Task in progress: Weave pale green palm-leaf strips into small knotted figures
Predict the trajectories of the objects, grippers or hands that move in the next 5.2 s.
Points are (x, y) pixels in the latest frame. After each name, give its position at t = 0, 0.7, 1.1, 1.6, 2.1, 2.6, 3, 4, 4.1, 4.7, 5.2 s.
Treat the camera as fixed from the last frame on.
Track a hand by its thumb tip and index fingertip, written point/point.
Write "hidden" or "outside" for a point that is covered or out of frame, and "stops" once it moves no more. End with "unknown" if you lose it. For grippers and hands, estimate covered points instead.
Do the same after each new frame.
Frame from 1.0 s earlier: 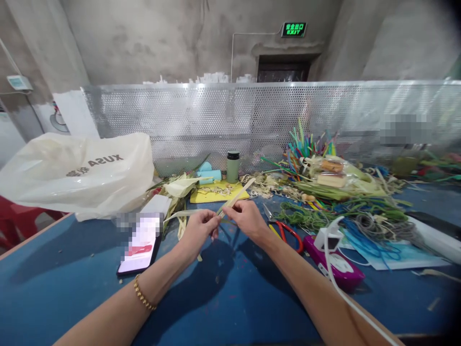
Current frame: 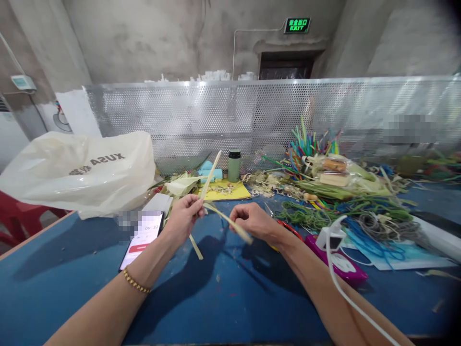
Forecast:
knotted pale green palm-leaf strips: (202, 203) (211, 207) (202, 204) (197, 201) (201, 201) (212, 205) (219, 213) stops
left hand: (208, 201)/(204, 205) (214, 205)/(210, 209) (206, 199)/(202, 202) (202, 198)/(198, 201) (206, 201)/(204, 202) (215, 206)/(214, 210) (222, 212)/(221, 215) (224, 222)/(225, 218) (224, 224)/(226, 218) (223, 220)/(226, 213) (220, 222)/(226, 211)
right hand: (235, 223)/(230, 226) (229, 227)/(220, 227) (234, 232)/(224, 232) (239, 227)/(232, 221) (248, 212)/(247, 219) (229, 212)/(226, 214) (227, 223)/(230, 233) (229, 227)/(232, 233) (229, 230)/(232, 235) (229, 225)/(226, 228) (229, 229)/(227, 231)

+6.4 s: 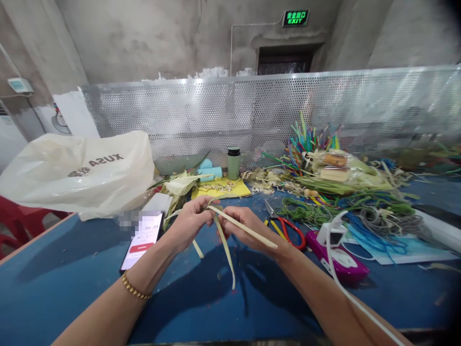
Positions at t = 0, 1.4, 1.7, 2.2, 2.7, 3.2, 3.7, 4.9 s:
knotted pale green palm-leaf strips: (212, 208) (212, 206) (214, 208) (215, 211) (217, 215) (218, 215) (225, 219) (220, 215)
left hand: (213, 218)/(219, 205) (218, 210)/(218, 206) (223, 216)/(217, 224) (220, 218)/(217, 224) (221, 223)/(217, 231) (224, 221)/(221, 229) (231, 227)/(226, 233) (222, 222)/(218, 227)
right hand: (225, 226)/(220, 229) (223, 224)/(224, 230) (224, 222)/(224, 228) (223, 222)/(227, 226) (231, 228)/(232, 232) (226, 229)/(225, 234) (230, 218)/(230, 223) (220, 220)/(228, 218)

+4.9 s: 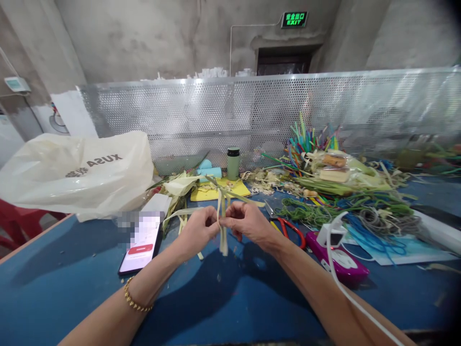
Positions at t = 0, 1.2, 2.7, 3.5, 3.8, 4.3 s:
knotted pale green palm-leaf strips: (220, 216) (218, 220) (217, 217) (208, 212) (204, 208) (214, 213)
left hand: (222, 223)/(218, 228) (218, 216)/(225, 220) (225, 219)/(215, 225) (213, 212)/(204, 221) (211, 204)/(204, 215) (219, 210)/(217, 225)
right hand: (220, 221)/(228, 219) (224, 228)/(228, 241) (227, 216)/(230, 226) (253, 211)/(244, 212) (247, 199)/(242, 201) (224, 218)/(223, 220)

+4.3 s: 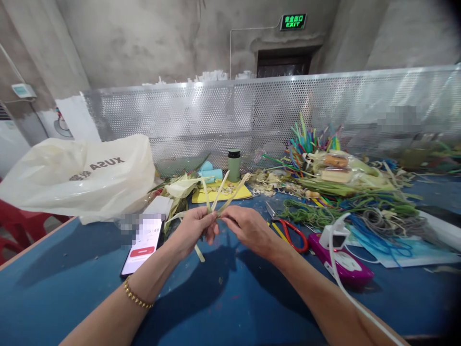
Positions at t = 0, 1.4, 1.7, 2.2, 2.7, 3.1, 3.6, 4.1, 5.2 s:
knotted pale green palm-leaf strips: (215, 215) (217, 220) (216, 218) (219, 222) (218, 214) (220, 217) (224, 221) stops
left hand: (220, 212)/(218, 228) (224, 225)/(217, 227) (224, 226)/(217, 224) (226, 234)/(221, 232) (223, 214)/(214, 222) (223, 217)/(216, 224) (220, 227)/(221, 227) (223, 226)/(220, 223) (226, 218)/(226, 226)
right hand: (226, 220)/(224, 223) (231, 223)/(229, 229) (229, 221)/(230, 229) (227, 224)/(227, 229) (230, 209)/(238, 220) (226, 213)/(224, 221) (235, 201)/(235, 218) (252, 188)/(255, 196) (226, 204)/(230, 217)

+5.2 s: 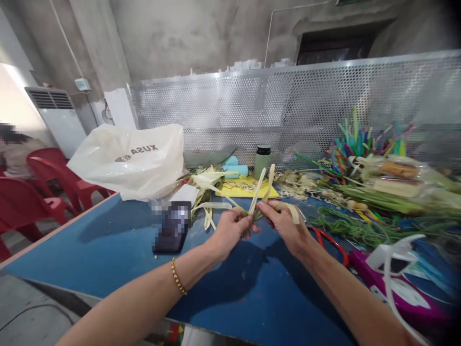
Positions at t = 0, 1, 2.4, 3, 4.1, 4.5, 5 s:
knotted pale green palm-leaf strips: (252, 218) (252, 213) (257, 213) (251, 208) (256, 209) stops
left hand: (256, 217)/(255, 224) (256, 218)/(251, 220) (260, 217)/(253, 222) (254, 209)/(251, 212) (259, 214)/(253, 216) (259, 213)/(256, 221) (257, 213)/(253, 221)
right hand: (257, 203)/(259, 216) (268, 197)/(262, 202) (262, 215)/(260, 216) (259, 216)/(254, 212) (259, 208)/(259, 208) (261, 209)/(256, 213) (258, 226)/(251, 230)

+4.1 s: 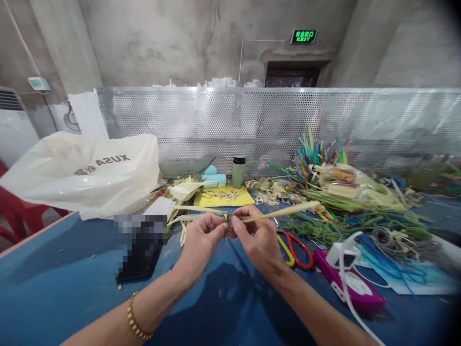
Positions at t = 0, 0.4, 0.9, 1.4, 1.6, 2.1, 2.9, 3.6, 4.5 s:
knotted pale green palm-leaf strips: (229, 219) (228, 220) (227, 221) (233, 223) (238, 235) (237, 232) (236, 231) (235, 234) (239, 241)
left hand: (232, 224)/(227, 227) (232, 223)/(229, 231) (230, 223)/(227, 232) (234, 229)/(235, 239) (239, 237)/(242, 248) (237, 236)/(238, 244) (236, 234)/(236, 243) (238, 240)/(236, 248) (241, 246)/(242, 254)
right hand: (232, 218)/(233, 218) (233, 219)/(229, 223) (230, 237)/(224, 241) (244, 215)/(235, 216) (238, 219)/(235, 232) (242, 214)/(238, 217) (237, 224)/(234, 221) (234, 225)/(240, 228) (235, 228)/(240, 231)

